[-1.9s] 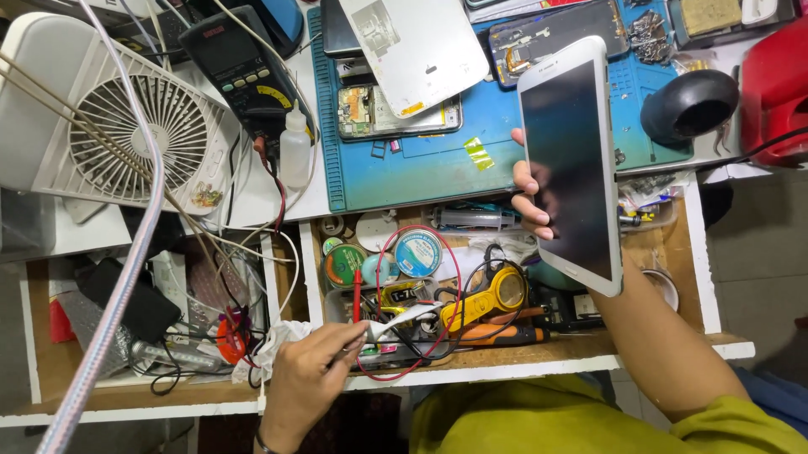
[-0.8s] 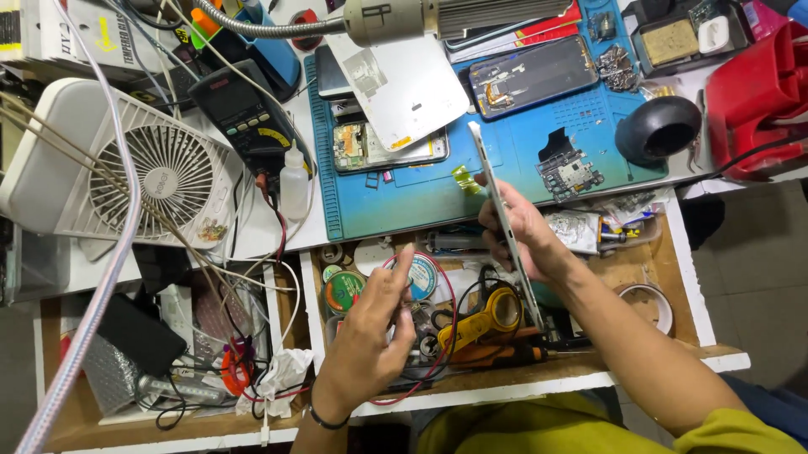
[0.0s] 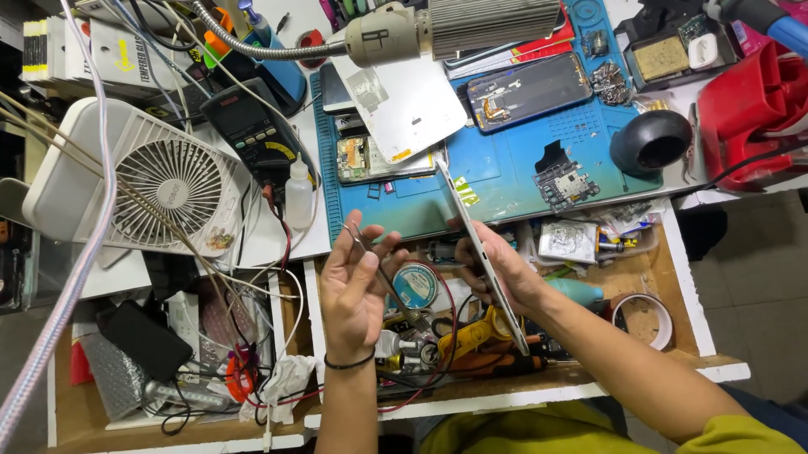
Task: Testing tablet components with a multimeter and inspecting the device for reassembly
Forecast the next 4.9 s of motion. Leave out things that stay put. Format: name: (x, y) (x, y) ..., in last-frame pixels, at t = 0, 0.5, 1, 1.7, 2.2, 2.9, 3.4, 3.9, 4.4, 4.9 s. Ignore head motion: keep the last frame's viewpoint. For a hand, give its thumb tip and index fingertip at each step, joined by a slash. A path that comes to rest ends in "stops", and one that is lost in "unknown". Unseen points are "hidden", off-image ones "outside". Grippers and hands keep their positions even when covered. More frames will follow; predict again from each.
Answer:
white tablet: (481, 252) (472, 265) (465, 267) (463, 272) (457, 276) (457, 277) (460, 274) (463, 270) stops
curved metal tweezers: (377, 269) (367, 273) (369, 233) (372, 219) (366, 220) (351, 222) (342, 220) (346, 218) stops
left hand: (371, 257)/(353, 214) (370, 257)/(358, 226) (381, 225)/(385, 203) (373, 212)/(398, 199) (373, 223)/(402, 198) (383, 222)/(399, 198) (388, 205)/(403, 199) (383, 203)/(408, 205) (382, 200)/(408, 218) (377, 203)/(405, 222)
right hand: (487, 243)/(448, 223) (474, 251)/(444, 237) (467, 254)/(441, 242) (466, 254)/(438, 243) (458, 255)/(439, 240) (456, 256)/(439, 238) (459, 255)/(438, 238) (464, 255)/(439, 244) stops

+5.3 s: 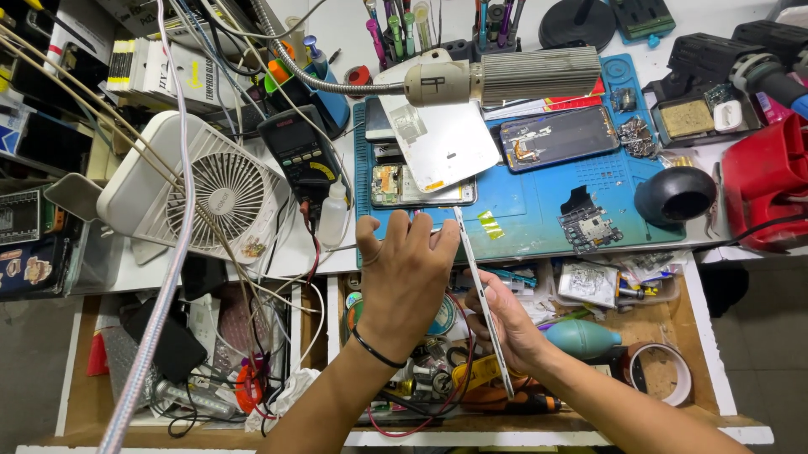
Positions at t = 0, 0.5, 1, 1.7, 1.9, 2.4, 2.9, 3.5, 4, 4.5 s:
left hand: (418, 232)/(440, 248) (418, 230)/(441, 241) (414, 234)/(441, 240) (416, 231)/(441, 241) (417, 231)/(440, 241) (419, 232)/(444, 237) (429, 231)/(449, 228) stops

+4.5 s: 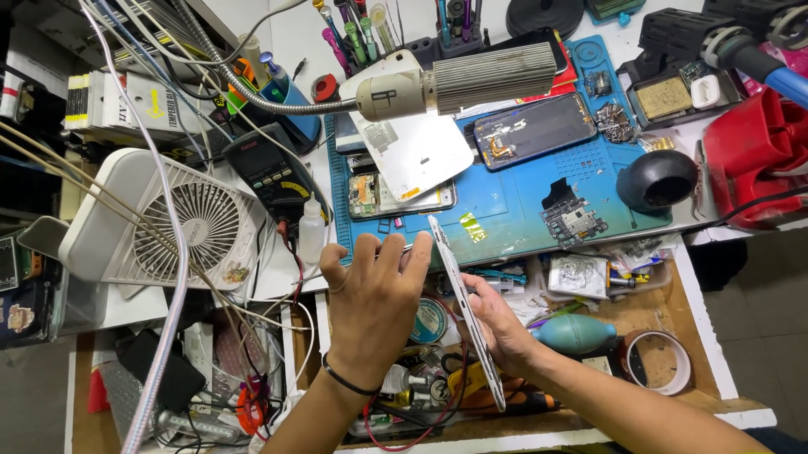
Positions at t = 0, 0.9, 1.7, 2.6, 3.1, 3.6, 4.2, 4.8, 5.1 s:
left hand: (390, 250)/(420, 244) (390, 249)/(418, 247) (389, 249)/(417, 252) (410, 247)/(423, 243) (410, 249)/(423, 246) (412, 250)/(425, 243) (408, 248)/(426, 240) (405, 248)/(423, 239) (385, 276)/(421, 240)

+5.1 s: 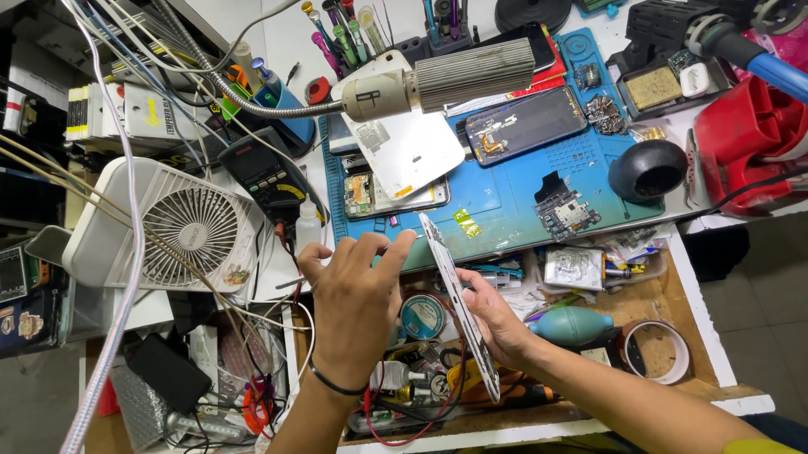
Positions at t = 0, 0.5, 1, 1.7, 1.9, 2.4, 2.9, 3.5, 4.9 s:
white tablet: (461, 306) (460, 309) (468, 298) (476, 297) (476, 296) (472, 288) (441, 268) (438, 244) (432, 229)
curved metal tweezers: (343, 265) (349, 273) (354, 277) (373, 305) (400, 322) (419, 312) (403, 289) (425, 262) (408, 188)
left hand: (377, 272)/(410, 235) (379, 271)/(402, 244) (379, 276)/(400, 251) (417, 295)/(405, 259) (449, 310)/(431, 301) (491, 311)/(457, 294) (416, 292)/(406, 289) (417, 248)/(420, 257) (433, 187)/(401, 183)
right hand: (464, 295)/(444, 274) (465, 298)/(446, 271) (474, 287)/(455, 260) (482, 286)/(458, 254) (483, 286)/(460, 253) (482, 288)/(476, 243) (466, 288)/(471, 253) (496, 249)/(499, 221) (489, 239)/(492, 227)

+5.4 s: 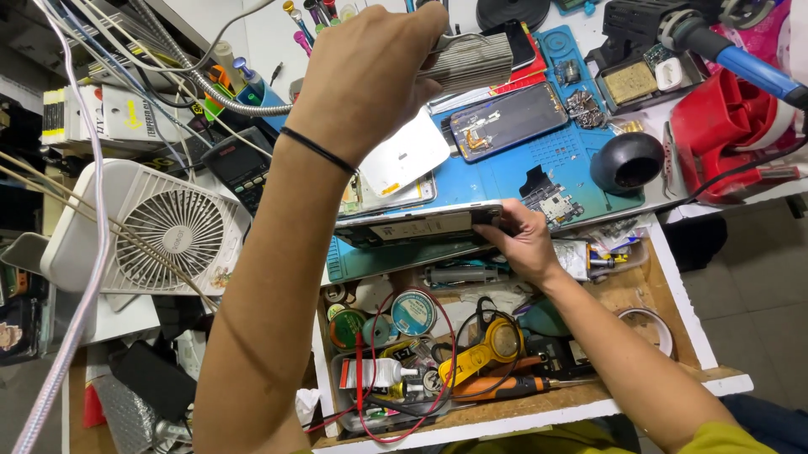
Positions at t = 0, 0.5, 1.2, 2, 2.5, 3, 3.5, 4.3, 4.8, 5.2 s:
curved metal tweezers: (432, 45) (429, 48) (409, 180) (434, 244) (445, 280) (426, 304) (398, 317) (470, 283) stops
gooseneck lamp with ribbed head: (423, 69) (416, 88) (410, 90) stops
left hand: (430, 81)/(418, 48) (421, 100)/(415, 67) (448, 182)/(405, 178) (443, 251)/(442, 222) (448, 265)/(446, 263) (415, 298)/(409, 263) (420, 287)/(434, 273) (485, 253)/(481, 243) stops
right hand: (481, 232)/(481, 219) (478, 226)/(476, 210) (480, 220)/(478, 202) (479, 225)/(482, 209) stops

